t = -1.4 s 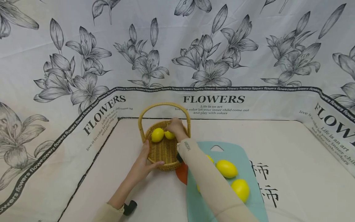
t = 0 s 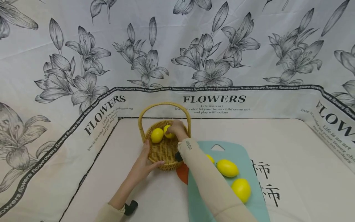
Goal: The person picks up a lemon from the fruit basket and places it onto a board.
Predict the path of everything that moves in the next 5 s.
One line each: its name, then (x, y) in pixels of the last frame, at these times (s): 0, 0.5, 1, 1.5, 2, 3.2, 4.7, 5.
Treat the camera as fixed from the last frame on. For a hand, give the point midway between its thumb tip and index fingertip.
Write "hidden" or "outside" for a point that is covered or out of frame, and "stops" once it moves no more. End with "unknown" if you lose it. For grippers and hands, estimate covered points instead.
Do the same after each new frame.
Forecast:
yellow lemon: (169, 131) (168, 130) (166, 129) (165, 130) (164, 131) (175, 137) (205, 168) (210, 177)
right hand: (174, 128) (173, 126) (170, 125) (170, 126) (169, 128) (180, 135) (210, 164) (215, 175)

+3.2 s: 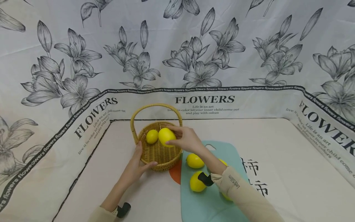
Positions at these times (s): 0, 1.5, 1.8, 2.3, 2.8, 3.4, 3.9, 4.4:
yellow lemon: (167, 137) (197, 165) (202, 174) (204, 196) (203, 205) stops
right hand: (172, 134) (202, 161) (206, 172) (209, 192) (206, 200) (208, 203) (208, 201) (209, 200)

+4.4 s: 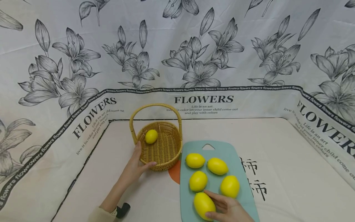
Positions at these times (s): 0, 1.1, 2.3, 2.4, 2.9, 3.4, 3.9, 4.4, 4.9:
right hand: (209, 200) (213, 197) (202, 176) (201, 174) (193, 162) (185, 152) (178, 145) (171, 138) (165, 134)

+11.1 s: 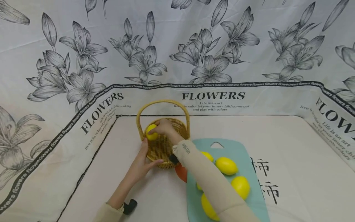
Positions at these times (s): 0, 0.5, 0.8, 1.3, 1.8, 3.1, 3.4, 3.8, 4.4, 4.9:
yellow lemon: (152, 132) (153, 131) (152, 131) (153, 132) (157, 132) (168, 141) (172, 143) (178, 147) (189, 153) (198, 159)
right hand: (158, 128) (157, 128) (157, 127) (159, 128) (161, 128) (174, 135) (177, 138) (183, 141) (194, 147) (204, 153)

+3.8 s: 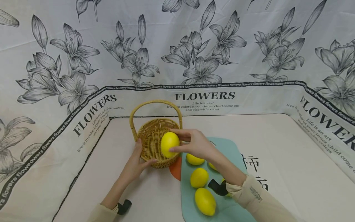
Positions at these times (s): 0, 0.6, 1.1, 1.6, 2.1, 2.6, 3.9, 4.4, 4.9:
yellow lemon: (170, 145) (181, 151) (190, 156) (198, 162) (206, 170) (214, 177) (235, 203) (238, 210) (238, 211)
right hand: (175, 139) (186, 145) (196, 150) (205, 156) (213, 164) (221, 171) (241, 196) (245, 204) (245, 205)

